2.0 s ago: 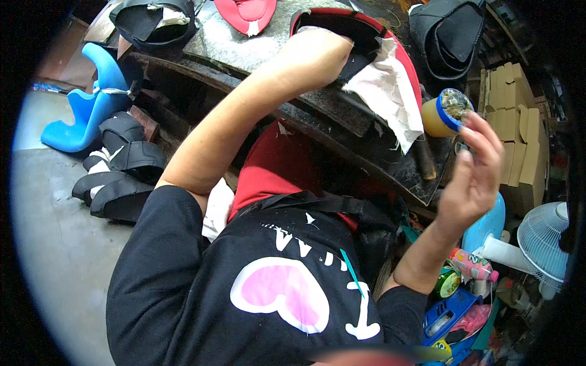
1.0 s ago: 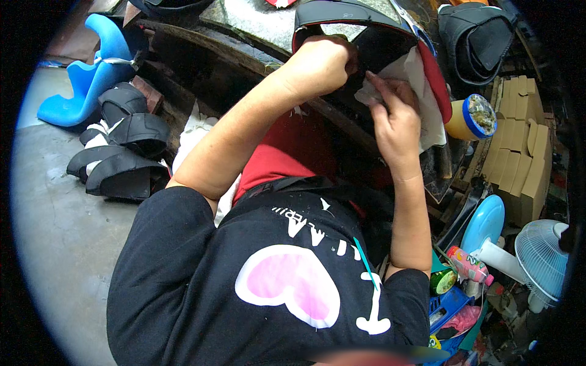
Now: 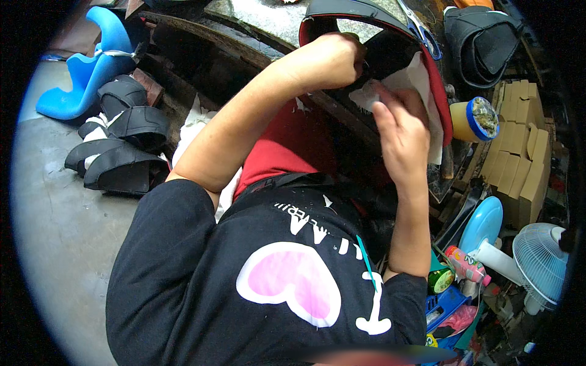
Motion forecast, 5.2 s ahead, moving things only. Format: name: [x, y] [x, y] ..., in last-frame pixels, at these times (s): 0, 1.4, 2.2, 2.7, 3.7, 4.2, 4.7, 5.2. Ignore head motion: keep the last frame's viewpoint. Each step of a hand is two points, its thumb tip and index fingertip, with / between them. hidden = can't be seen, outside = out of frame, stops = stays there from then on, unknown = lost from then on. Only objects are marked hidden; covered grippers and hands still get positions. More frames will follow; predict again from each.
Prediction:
red and black shoe upper with white lining: [383, 57] [380, 57] [416, 7] outside [409, 4] stops
red and black shoe upper with white lining: outside outside outside outside [350, 29] [357, 34] [380, 37] [358, 63]
left hand: [357, 67]/[353, 63] [364, 74]/[358, 71] [333, 40]/[331, 14] outside [349, 18]/[350, 18] [349, 58]/[363, 47] outside [366, 70]/[374, 54]
right hand: [371, 101]/[373, 90] [338, 119]/[360, 91] [445, 29]/[468, 18] outside [379, 60]/[395, 35] [376, 57]/[402, 31] [372, 54]/[417, 23] [385, 96]/[405, 52]

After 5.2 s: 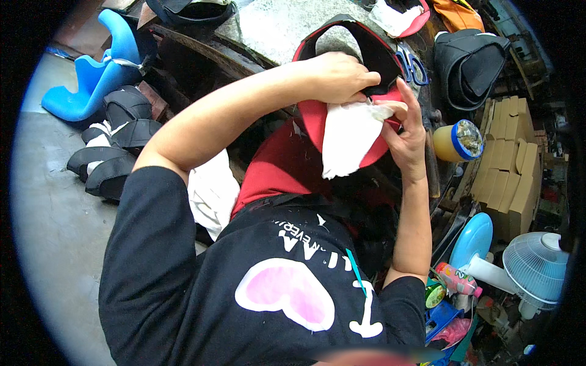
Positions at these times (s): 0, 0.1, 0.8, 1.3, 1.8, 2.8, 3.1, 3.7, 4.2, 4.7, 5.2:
red and black shoe upper with white lining: [353, 93] [347, 100] [349, 106] [353, 108] [359, 109] [361, 108] [360, 108] [357, 109] [364, 95] stops
left hand: [360, 98]/[368, 84] [362, 103]/[368, 89] [356, 136]/[364, 85] [359, 137]/[369, 90] [362, 134]/[381, 116] [383, 115]/[379, 104] [380, 110]/[377, 101] [370, 124]/[391, 104] [347, 92]/[357, 86] [346, 105]/[352, 94] [335, 91]/[335, 86]
right hand: [376, 123]/[395, 81] [379, 136]/[397, 96] [381, 113]/[384, 90] [394, 104]/[397, 89] [390, 117]/[406, 100] [404, 110]/[400, 109] [419, 112]/[413, 110] [403, 106]/[424, 89] [423, 86]/[450, 66] [370, 108]/[381, 89] [385, 103]/[384, 88]

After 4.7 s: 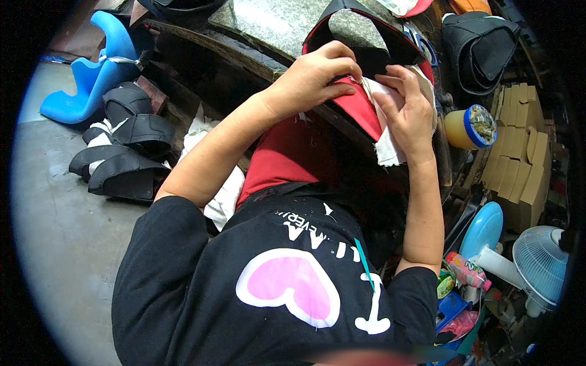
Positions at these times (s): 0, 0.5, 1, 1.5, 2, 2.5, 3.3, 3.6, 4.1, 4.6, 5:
red and black shoe upper with white lining: [374, 78] [375, 78] [372, 78] [367, 81] [375, 78] [351, 71] [350, 76] [352, 77] [354, 78] [358, 80] [361, 80]
left hand: [351, 88]/[358, 76] [339, 73]/[339, 68] [334, 87]/[348, 67] [324, 96]/[328, 91] [352, 105]/[354, 95] [364, 65]/[379, 48] [373, 75]/[384, 48] [372, 77]/[381, 52] [375, 78]/[378, 55] [377, 79]/[378, 53] [379, 86]/[386, 65]
right hand: [378, 91]/[389, 71] [393, 85]/[392, 69] [368, 108]/[367, 79] [359, 120]/[370, 76] [410, 88]/[417, 63] [397, 70]/[414, 46] [391, 87]/[400, 59] [396, 81]/[397, 63] [395, 66]/[395, 61] [391, 73]/[388, 62] [387, 54]/[390, 49]

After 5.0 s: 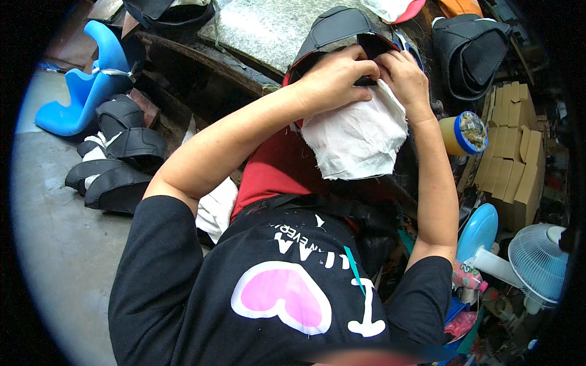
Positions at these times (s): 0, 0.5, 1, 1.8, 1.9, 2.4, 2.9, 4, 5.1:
left hand: [368, 97]/[375, 75] [367, 95]/[375, 68] [367, 94]/[376, 65] [369, 95]/[378, 72] [369, 94]/[375, 59] [370, 81]/[375, 66] [377, 66]/[377, 62] [366, 88]/[383, 76] [373, 74]/[385, 63]
right hand: [376, 64]/[379, 58] [379, 86]/[400, 86] [397, 76]/[408, 69] [398, 71]/[407, 61] [399, 72]/[414, 62] [380, 99]/[382, 86] [377, 97]/[385, 86] [379, 97]/[394, 83] [401, 77]/[405, 69]

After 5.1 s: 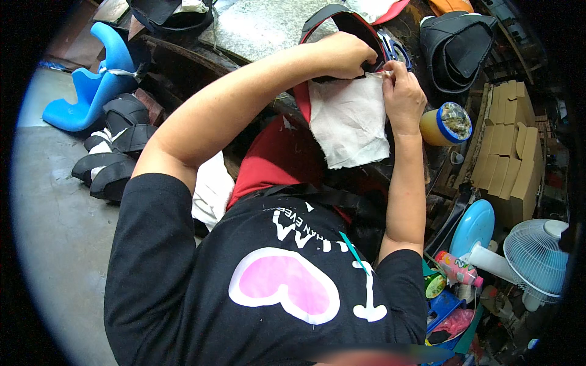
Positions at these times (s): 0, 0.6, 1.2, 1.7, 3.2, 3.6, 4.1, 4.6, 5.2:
red and black shoe upper with white lining: [344, 82] [342, 85] [344, 89] [344, 90] [353, 89] [353, 89] [353, 89] [322, 80] [319, 83]
left hand: [358, 72]/[370, 61] [364, 71]/[362, 64] [369, 81]/[371, 72] [368, 87]/[375, 79] [448, 144]/[466, 111] [462, 135]/[463, 99] [429, 86]/[433, 68] [359, 68]/[359, 54] [352, 65]/[357, 57]
right hand: [386, 74]/[388, 66] [372, 76]/[389, 65] [382, 70]/[391, 63] [382, 68]/[395, 62] [477, 166]/[476, 148] [459, 147]/[455, 133] [468, 164]/[466, 148] [359, 71]/[383, 45] [356, 86]/[362, 72]

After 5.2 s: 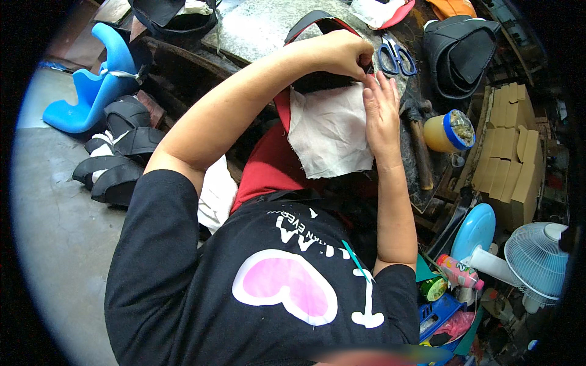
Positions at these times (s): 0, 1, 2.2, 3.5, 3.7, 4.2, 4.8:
red and black shoe upper with white lining: [326, 90] [326, 91] [326, 91] [367, 68] [366, 69] [364, 74] [359, 72]
left hand: [357, 70]/[362, 62] [350, 63]/[357, 62] [350, 63]/[358, 62] [352, 87]/[362, 75] [351, 90]/[358, 83] [334, 96]/[333, 91] [345, 95]/[339, 74]
right hand: [362, 91]/[367, 78] [340, 103]/[346, 84] [353, 104]/[361, 86] [381, 90]/[379, 76] [382, 87]/[382, 70] [373, 87]/[370, 70] [370, 85]/[370, 70]

